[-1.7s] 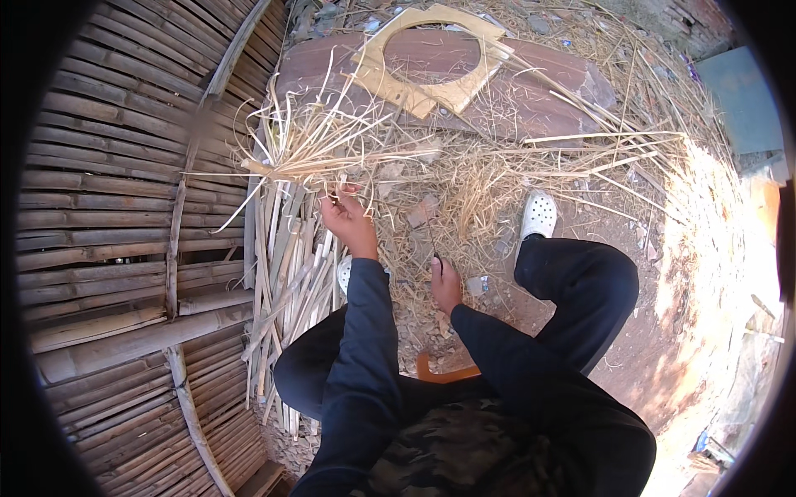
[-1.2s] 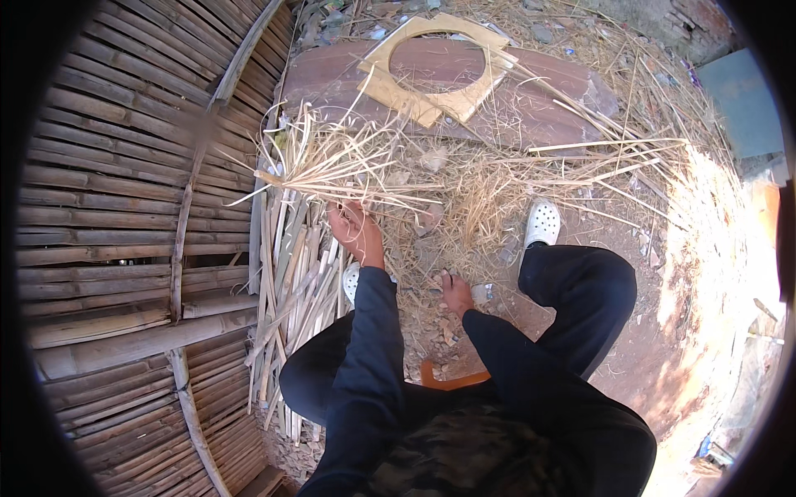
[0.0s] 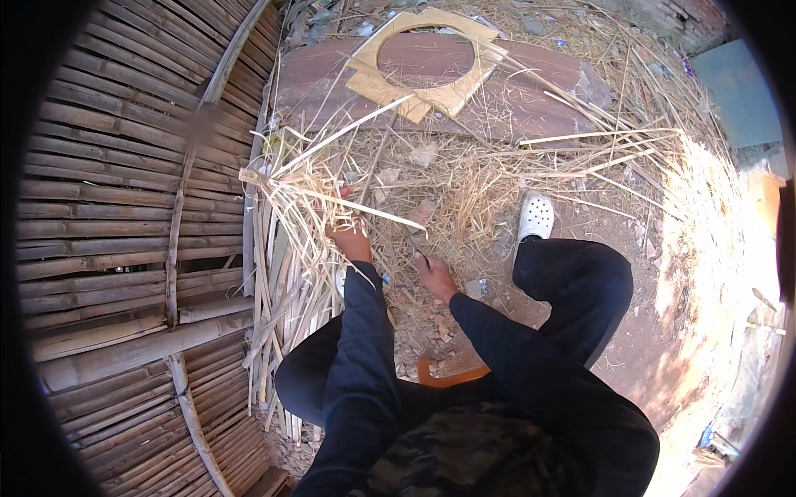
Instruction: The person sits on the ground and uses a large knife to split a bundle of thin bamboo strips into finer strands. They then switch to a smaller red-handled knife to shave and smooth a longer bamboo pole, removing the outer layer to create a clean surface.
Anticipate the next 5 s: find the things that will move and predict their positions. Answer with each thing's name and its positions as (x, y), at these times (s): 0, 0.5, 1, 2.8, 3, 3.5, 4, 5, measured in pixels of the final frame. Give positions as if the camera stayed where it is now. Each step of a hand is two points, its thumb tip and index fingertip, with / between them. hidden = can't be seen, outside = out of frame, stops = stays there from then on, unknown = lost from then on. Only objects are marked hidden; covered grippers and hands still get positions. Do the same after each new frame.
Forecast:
large black knife: (417, 248) (413, 249) (422, 269) (362, 32) (433, 92) (381, 210) (376, 241) (401, 217)
bamboo strip with frayed end: (311, 209) (302, 215) (323, 201) (339, 153) (349, 177) (358, 201) (353, 201) (362, 189)
left hand: (338, 202)/(341, 191) (325, 225)/(327, 212) (362, 205)/(351, 188) (366, 171)/(374, 171) (335, 138)/(350, 144) (300, 131)/(319, 168) (281, 144)/(291, 181) (316, 130)/(321, 170)
right hand: (417, 254)/(419, 266) (414, 271)/(418, 281) (427, 276)/(428, 281) (430, 186)/(431, 176) (460, 197)/(465, 208) (385, 260)/(391, 277) (374, 266)/(380, 275) (402, 243)/(404, 249)

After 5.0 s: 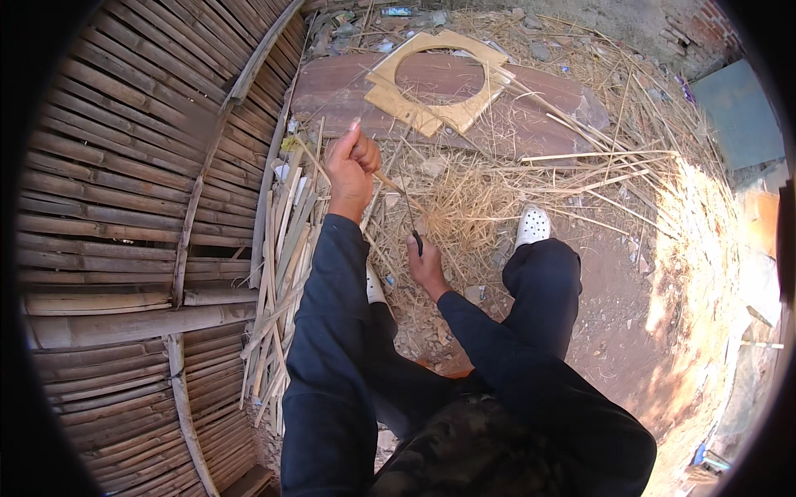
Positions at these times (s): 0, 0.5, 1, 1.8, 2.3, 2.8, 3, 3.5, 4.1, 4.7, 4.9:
large black knife: (410, 217) (426, 210) (441, 238) (443, 238) (431, 190) (436, 233) (429, 200) (437, 229) (443, 253) (431, 202) (431, 197)
bamboo strip with frayed end: (384, 179) (389, 183) (402, 187) (399, 194) (405, 187) (392, 199) (394, 161) (382, 189) (388, 191) (384, 196) (385, 202)
left hand: (349, 124)/(350, 159) (378, 121)/(369, 157) (395, 114)/(389, 156) (393, 119)/(387, 154) (397, 129)/(389, 163) (385, 128)/(379, 160) (381, 128)/(374, 158) (365, 136)/(358, 166) (368, 130)/(361, 159) (327, 121)/(348, 151) (336, 115)/(357, 137)
right hand: (409, 241)/(411, 248) (433, 236)/(429, 250) (444, 260)/(453, 265) (444, 259)/(453, 265) (435, 228)/(437, 243) (444, 246)/(440, 267) (439, 228)/(438, 250) (447, 259)/(451, 277) (443, 258)/(450, 268) (438, 252)/(433, 266) (434, 245)/(433, 264)

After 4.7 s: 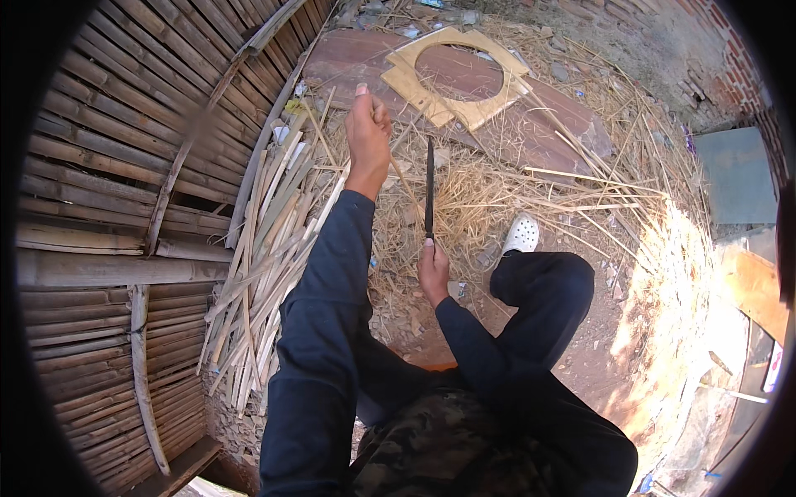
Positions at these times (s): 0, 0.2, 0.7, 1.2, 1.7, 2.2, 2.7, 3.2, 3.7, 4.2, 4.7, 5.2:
large black knife: (430, 193) (433, 187) (426, 226) (432, 183) (427, 231) (445, 158) (434, 272) (418, 222) (426, 228) (433, 222) (428, 241) (448, 175)
bamboo strip with frayed end: (399, 174) (400, 180) (410, 182) (409, 186) (410, 195) (397, 74) (389, 91) (397, 84) (390, 86) (413, 205) (409, 83) (419, 198)
left hand: (359, 87)/(372, 122) (370, 83)/(385, 111) (375, 80)/(394, 92) (400, 85)/(404, 83) (392, 78)/(394, 81) (405, 69)/(410, 70) (399, 81)/(403, 83) (408, 77)/(409, 76) (404, 81)/(406, 81) (400, 83)/(402, 83) (421, 79)/(424, 83) (402, 74)/(406, 75)
right hand: (429, 243)/(420, 256) (427, 235)/(423, 254) (426, 257)/(427, 269) (429, 235)/(426, 242) (430, 261)/(417, 274) (443, 218)/(432, 233) (428, 274)/(433, 279) (424, 245)/(417, 264) (436, 245)/(427, 262) (429, 236)/(429, 246) (433, 259)/(425, 280) (439, 226)/(434, 238)

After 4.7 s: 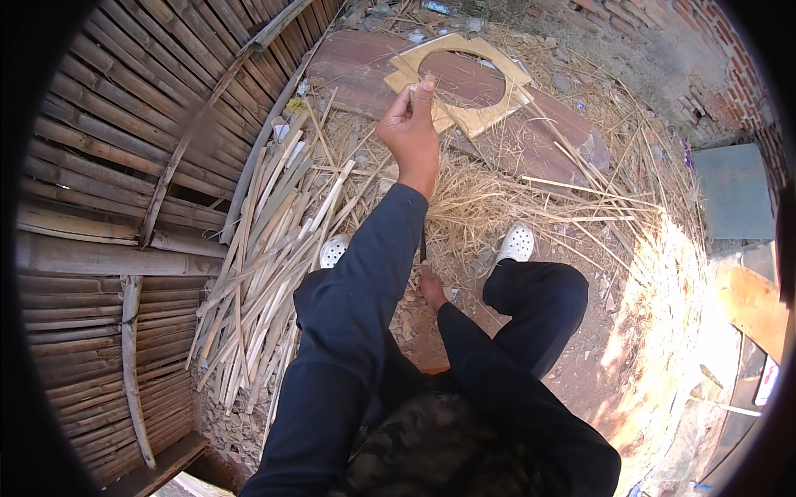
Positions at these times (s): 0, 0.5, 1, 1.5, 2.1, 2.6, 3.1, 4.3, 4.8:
large black knife: (423, 246) (447, 180) (426, 240) (450, 191) (429, 217) (426, 213) (408, 251) (409, 214) (413, 223)
bamboo strip with frayed end: (415, 87) (418, 202) (400, 174) (402, 187) (407, 182) (407, 193) (400, 182) (393, 157) (384, 161)
left hand: (427, 84)/(430, 88) (409, 77)/(413, 79) (374, 72)/(392, 79) (373, 88)/(382, 118) (378, 89)/(384, 124) (384, 95)/(391, 126) (358, 98)/(368, 124) (359, 87)/(354, 113) (339, 94)/(331, 118)
right hand: (428, 264)/(418, 285) (436, 231)/(430, 243) (430, 265)/(422, 286) (439, 240)/(429, 254) (420, 248)/(417, 259) (421, 247)/(421, 256) (403, 256)/(404, 266) (408, 250)/(404, 257) (414, 257)/(412, 271)

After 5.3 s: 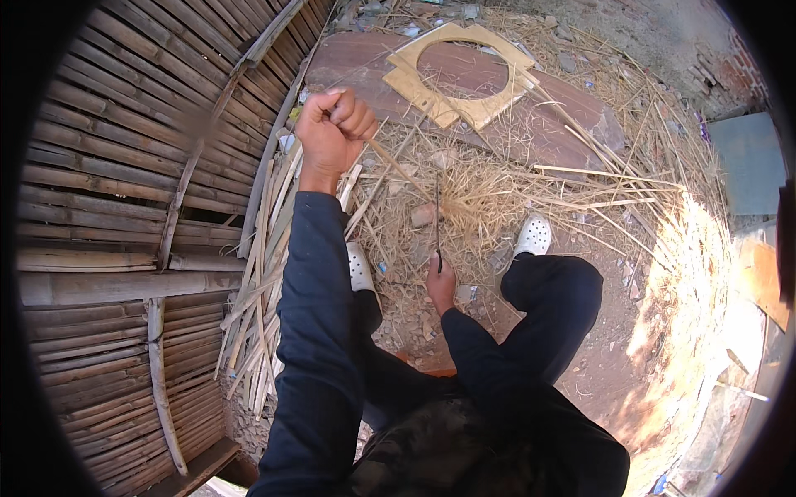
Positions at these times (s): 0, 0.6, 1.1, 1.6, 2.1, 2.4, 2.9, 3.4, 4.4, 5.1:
large black knife: (438, 224) (428, 241) (412, 218) (430, 259) (421, 223) (411, 213) (421, 213) (423, 243) (428, 242) (436, 250)
bamboo strip with frayed end: (392, 162) (387, 180) (382, 174) (383, 178) (373, 176) (380, 174) (377, 182) (372, 177) (373, 186) (379, 184)
left hand: (334, 91)/(330, 121) (377, 114)/(359, 146) (363, 114)/(348, 140) (362, 123)/(345, 142) (345, 127)/(332, 145) (355, 123)/(341, 141) (354, 133)/(340, 148) (342, 121)/(333, 144) (307, 110)/(331, 130) (316, 105)/(340, 125)
right hand: (428, 261)/(429, 267) (425, 254)/(427, 264) (416, 257)/(417, 262) (429, 269)/(430, 277) (428, 249)/(424, 268) (420, 251)/(421, 260) (423, 241)/(424, 254) (419, 252)/(419, 263) (425, 252)/(425, 265) (432, 258)/(436, 271)

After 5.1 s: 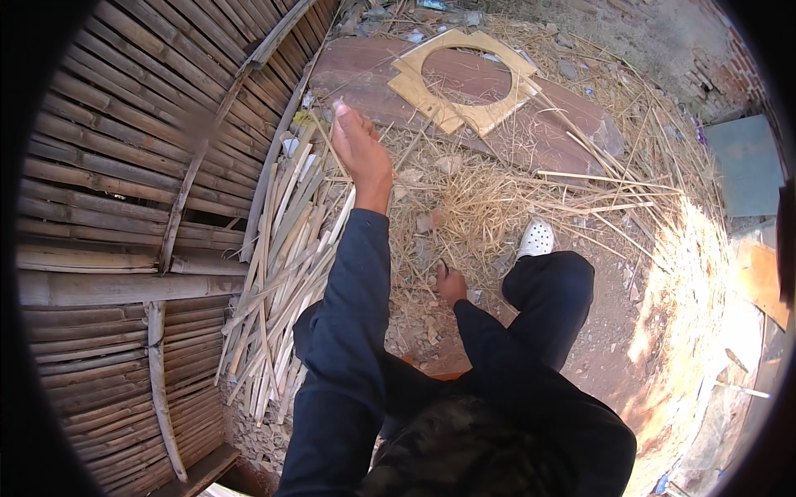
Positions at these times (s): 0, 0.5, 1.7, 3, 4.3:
large black knife: (443, 255) (443, 235) (432, 241) (408, 263) (425, 248)
bamboo strip with frayed end: (398, 186) (405, 194) (408, 192) (379, 180) (384, 185)
left hand: (339, 107)/(360, 127) (353, 115)/(375, 137) (357, 106)/(376, 130) (286, 123)/(306, 132) (296, 122)/(320, 137)
right hand: (438, 262)/(442, 275) (440, 268)/(434, 287) (440, 257)/(434, 277) (404, 267)/(405, 275) (415, 262)/(414, 272)

